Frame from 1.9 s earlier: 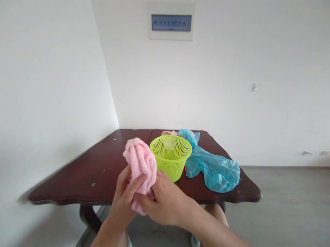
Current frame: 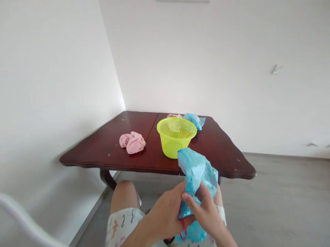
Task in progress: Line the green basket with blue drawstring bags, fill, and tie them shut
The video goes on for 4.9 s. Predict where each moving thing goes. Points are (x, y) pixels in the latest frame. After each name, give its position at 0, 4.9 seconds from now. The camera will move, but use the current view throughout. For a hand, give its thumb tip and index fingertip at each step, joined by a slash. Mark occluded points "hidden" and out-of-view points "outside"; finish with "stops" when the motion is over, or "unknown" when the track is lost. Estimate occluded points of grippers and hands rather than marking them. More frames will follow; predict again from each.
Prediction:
blue drawstring bag: (196, 189) (174, 131)
left hand: (198, 228)/(194, 180) (153, 117)/(155, 115)
right hand: (186, 192)/(185, 186) (176, 121)/(178, 120)

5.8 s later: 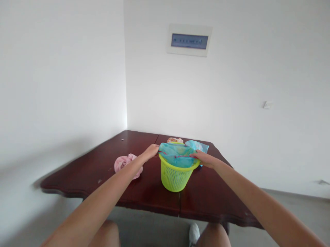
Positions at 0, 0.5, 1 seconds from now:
left hand: (164, 149)/(164, 151) (165, 149)/(161, 155) (167, 158)/(167, 154)
right hand: (187, 154)/(190, 154) (189, 154)/(189, 160) (197, 155)/(199, 161)

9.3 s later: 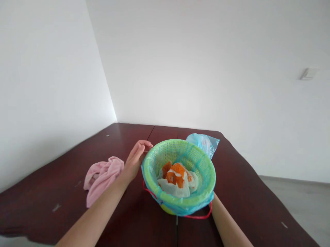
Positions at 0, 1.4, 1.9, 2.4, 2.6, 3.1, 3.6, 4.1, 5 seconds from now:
green plastic basket: (178, 178) hidden hidden (173, 183) (173, 184) (169, 200) stops
blue drawstring bag: (178, 180) hidden hidden (173, 177) (174, 176) (174, 177) (174, 187) (164, 217) (158, 207)
orange peels on white tissue: (177, 178) hidden hidden (170, 182) (169, 182) (169, 187) (169, 187) (169, 187) hidden

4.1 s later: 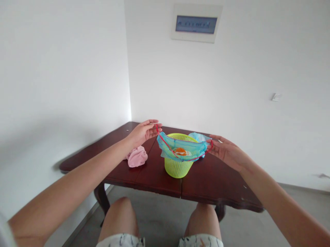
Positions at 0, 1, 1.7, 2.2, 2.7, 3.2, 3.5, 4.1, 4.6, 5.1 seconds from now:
blue drawstring bag: (182, 149) (182, 142) (181, 147) (180, 147) (180, 148) (178, 145) (184, 148) (190, 145) (181, 151) (181, 145)
left hand: (157, 125)/(157, 123) (164, 113)/(166, 113) (199, 125)/(194, 131) (194, 121)/(189, 130) (190, 125)/(186, 133) (185, 122)/(188, 129) (188, 136)/(191, 137) (190, 152)/(187, 161) (178, 158)/(179, 157) (150, 166)/(151, 167)
right hand: (213, 142)/(211, 137) (207, 134)/(211, 121) (190, 127)/(187, 121) (194, 134)/(191, 125) (188, 128)/(188, 135) (180, 147)/(185, 154) (193, 134)/(189, 134) (195, 128)/(195, 135) (183, 141)/(184, 146) (185, 134)/(185, 133)

